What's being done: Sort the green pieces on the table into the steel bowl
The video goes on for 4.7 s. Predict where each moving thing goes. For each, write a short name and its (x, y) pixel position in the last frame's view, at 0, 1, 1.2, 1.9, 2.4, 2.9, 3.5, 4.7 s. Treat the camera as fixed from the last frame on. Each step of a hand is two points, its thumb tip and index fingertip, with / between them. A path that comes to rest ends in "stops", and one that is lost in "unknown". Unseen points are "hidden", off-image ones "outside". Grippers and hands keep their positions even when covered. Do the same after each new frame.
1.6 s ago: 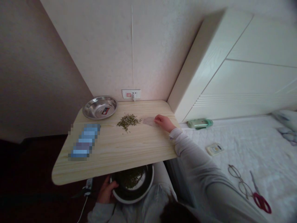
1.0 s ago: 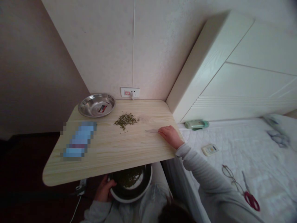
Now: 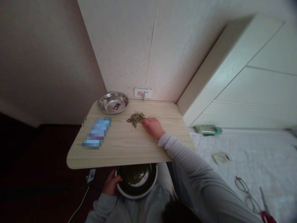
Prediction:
clear plastic protractor: (139, 123) (134, 133) (134, 136) (146, 130) (143, 135) (141, 157) (159, 131) (147, 139)
small batch of green beans: (134, 125) (135, 135) (134, 137) (136, 140) stops
right hand: (143, 125)/(142, 124) (142, 136)/(138, 133) (143, 140)/(139, 137) (153, 132)/(150, 130) (151, 136)/(149, 136) (149, 160)/(147, 159) (165, 132)/(164, 131) (155, 138)/(152, 137)

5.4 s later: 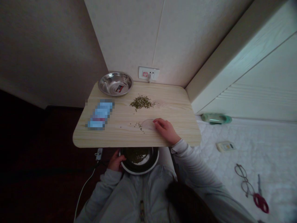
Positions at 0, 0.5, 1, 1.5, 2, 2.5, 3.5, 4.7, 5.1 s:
clear plastic protractor: (148, 124) (148, 129) (147, 133) (146, 133) (142, 139) (143, 141) (135, 130) (136, 129) (139, 130)
right hand: (156, 124)/(153, 123) (156, 128)/(153, 128) (155, 133)/(152, 132) (154, 134)/(151, 133) (151, 139)/(148, 138) (152, 141)/(148, 140) (145, 133)/(141, 131) (146, 129)/(141, 129) (148, 130)/(143, 129)

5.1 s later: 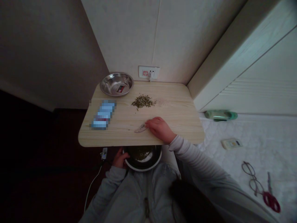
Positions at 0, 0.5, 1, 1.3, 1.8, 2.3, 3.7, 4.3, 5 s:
clear plastic protractor: (141, 128) (129, 128) (138, 132) (141, 127) (149, 122) (150, 125) (150, 130) (147, 133) (142, 138)
right hand: (150, 128)/(145, 128) (138, 127)/(134, 128) (147, 132)/(143, 133) (152, 127)/(147, 126) (157, 123)/(153, 120) (157, 126)/(155, 123) (158, 133)/(156, 129) (154, 135)/(152, 132) (150, 140)/(147, 135)

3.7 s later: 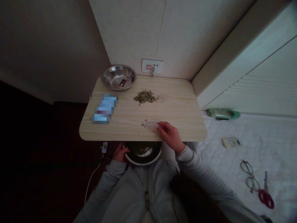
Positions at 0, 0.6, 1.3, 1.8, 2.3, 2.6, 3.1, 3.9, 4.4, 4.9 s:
clear plastic protractor: (152, 126) (148, 129) (143, 133) (148, 122) (150, 119) (148, 123) (148, 120) stops
small batch of green beans: (144, 125) (143, 126) (144, 123) (145, 121) (144, 122) (142, 124) (142, 124) (139, 127) (138, 129) (138, 129)
right hand: (160, 129)/(158, 125) (156, 131)/(153, 128) (152, 135)/(148, 131) (155, 125)/(153, 121) (158, 121)/(155, 117) (155, 125)/(152, 121) (155, 123)/(153, 119) (153, 126)/(150, 122) stops

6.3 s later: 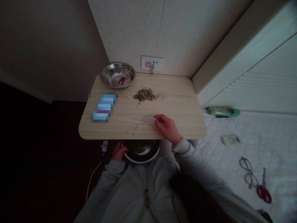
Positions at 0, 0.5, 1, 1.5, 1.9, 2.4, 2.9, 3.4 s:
clear plastic protractor: (148, 120) (148, 124) (147, 124) (146, 123) (147, 122) (139, 122) (133, 125) (133, 126)
right hand: (157, 122)/(154, 118) (157, 126)/(153, 122) (156, 126)/(152, 122) (154, 126)/(152, 122) (154, 125)/(152, 121) (146, 125)/(144, 120) (140, 127)/(138, 123) (140, 128)/(138, 123)

